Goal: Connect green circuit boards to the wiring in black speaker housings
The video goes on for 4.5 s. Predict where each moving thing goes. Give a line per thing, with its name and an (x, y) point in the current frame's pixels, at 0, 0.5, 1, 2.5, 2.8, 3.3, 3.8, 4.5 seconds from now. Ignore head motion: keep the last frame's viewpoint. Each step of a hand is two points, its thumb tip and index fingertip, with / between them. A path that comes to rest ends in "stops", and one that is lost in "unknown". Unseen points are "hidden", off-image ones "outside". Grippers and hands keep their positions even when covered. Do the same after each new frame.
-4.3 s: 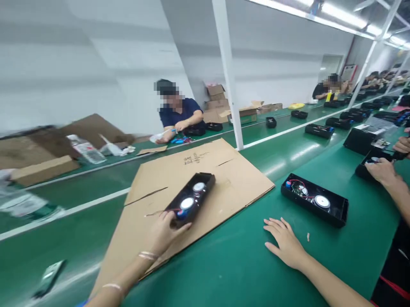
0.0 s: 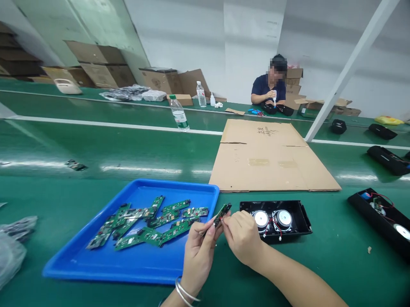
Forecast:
green circuit board: (220, 216) (207, 240) hidden (251, 220) (251, 220) (256, 219) (257, 218) (253, 218)
left hand: (214, 226)/(211, 227) (216, 240)/(209, 222) unknown
right hand: (225, 220)/(224, 232) (264, 229)/(255, 227) (272, 228)/(270, 230) (270, 218)/(265, 221) (271, 218)/(266, 222) (270, 217)/(265, 212) (274, 213)/(273, 207) (272, 216)/(267, 219)

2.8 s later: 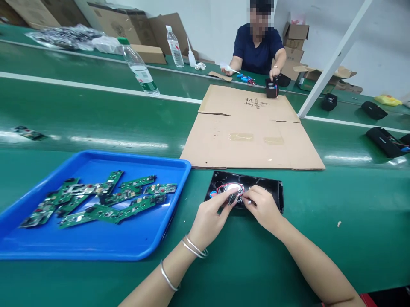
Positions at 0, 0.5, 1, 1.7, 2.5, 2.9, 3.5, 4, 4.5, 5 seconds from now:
black speaker housing: (246, 193) (246, 193) (246, 193) (246, 193) (246, 193) (246, 193) (257, 197) (367, 205) (381, 198) (381, 198)
black speaker housing: (272, 88) (272, 88) (272, 88) (272, 88) (272, 88) (272, 88) (272, 88) (272, 88) (277, 113) (261, 163)
green circuit board: (232, 197) (237, 196) (238, 195) (234, 195) (240, 193) (243, 197) (245, 201) (297, 196) (373, 189) (373, 189)
left hand: (235, 202)/(241, 191) (235, 200)/(242, 192) (239, 198)/(238, 188) (238, 199)/(236, 187) (238, 197)/(242, 187) (239, 200)/(248, 195) (241, 206)/(238, 186) (247, 148)/(246, 146) (268, 132)/(266, 127) (235, 191)/(229, 172)
right hand: (244, 197)/(239, 201) (243, 196)/(239, 191) (248, 192)/(248, 186) (245, 195)/(241, 198) (244, 198)/(242, 202) (244, 198)/(241, 194) (270, 216)/(266, 185) (359, 207)/(374, 204) (311, 204)/(309, 199) (297, 205)/(297, 194)

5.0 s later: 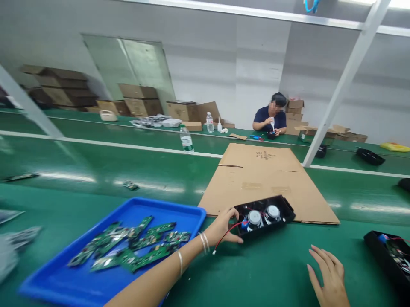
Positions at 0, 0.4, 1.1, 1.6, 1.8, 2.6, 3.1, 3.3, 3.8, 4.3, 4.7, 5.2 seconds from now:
black speaker housing: (263, 215) (242, 278) (243, 273) stops
green circuit board: (131, 185) (131, 185) (151, 184) (164, 183) (185, 215) (196, 249) (196, 247) (196, 250) (185, 258) (222, 278) (227, 269) (225, 267)
left hand: (242, 245)/(237, 223) (199, 293)/(213, 258) unknown
right hand: (308, 268)/(307, 252) (180, 302)/(175, 288) unknown

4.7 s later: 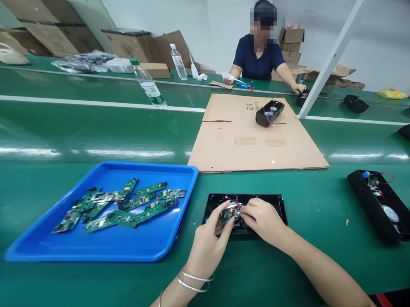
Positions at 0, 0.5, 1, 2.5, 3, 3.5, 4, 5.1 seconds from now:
left hand: (232, 220)/(231, 202) (232, 220)/(234, 205) (231, 221)/(238, 205) (232, 220)/(232, 208) (232, 222)/(233, 209) (233, 222)/(233, 209) (234, 224)/(233, 209) (232, 225)/(236, 213)
right hand: (241, 213)/(240, 217) (243, 212)/(244, 218) (244, 215)/(246, 222) (241, 214)/(238, 218) (242, 219)/(244, 229) (240, 224)/(241, 233) (245, 216)/(245, 229) (239, 215)/(241, 222)

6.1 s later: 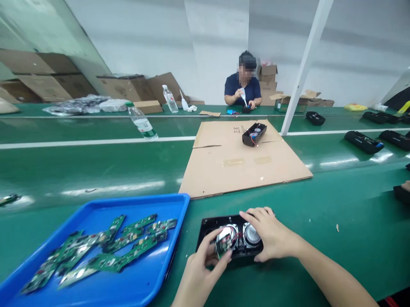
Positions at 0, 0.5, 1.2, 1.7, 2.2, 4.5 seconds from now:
black speaker housing: (236, 237) (335, 208) (343, 202) stops
black speaker housing: (254, 134) (254, 134) (253, 134) (252, 161) (250, 237) (253, 239)
green circuit board: (224, 244) (326, 195) hidden hidden hidden hidden
left hand: (230, 253)/(226, 232) (236, 202)/(237, 199) (250, 146)/(246, 141) unknown
right hand: (260, 264)/(242, 214) (338, 215)/(348, 196) unknown

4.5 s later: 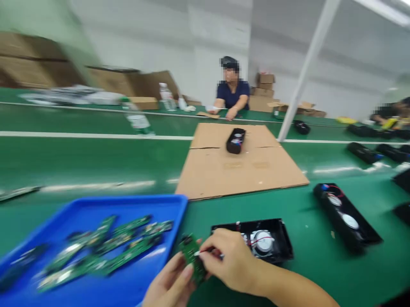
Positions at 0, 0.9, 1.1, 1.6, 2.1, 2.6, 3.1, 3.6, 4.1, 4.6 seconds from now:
green circuit board: (193, 258) (195, 249) (195, 252) (195, 255) (198, 262) (206, 281) (230, 250) (230, 252) (232, 254) (230, 258)
left hand: (195, 259)/(203, 247) (192, 257)/(192, 255) (200, 259)/(197, 244) (203, 261)/(201, 246) (207, 271)/(206, 258) (216, 286)/(212, 273) (238, 253)/(235, 242) (240, 255)/(238, 243) (240, 256)/(244, 241) (236, 260)/(243, 247)
right hand: (198, 255)/(195, 257) (207, 249)/(203, 258) (208, 250)/(203, 258) (209, 250)/(205, 260) (204, 257)/(197, 267) (273, 242)/(266, 236) (248, 242)/(240, 248) (243, 247)/(240, 254) (243, 250)/(241, 257) (238, 254)/(242, 258)

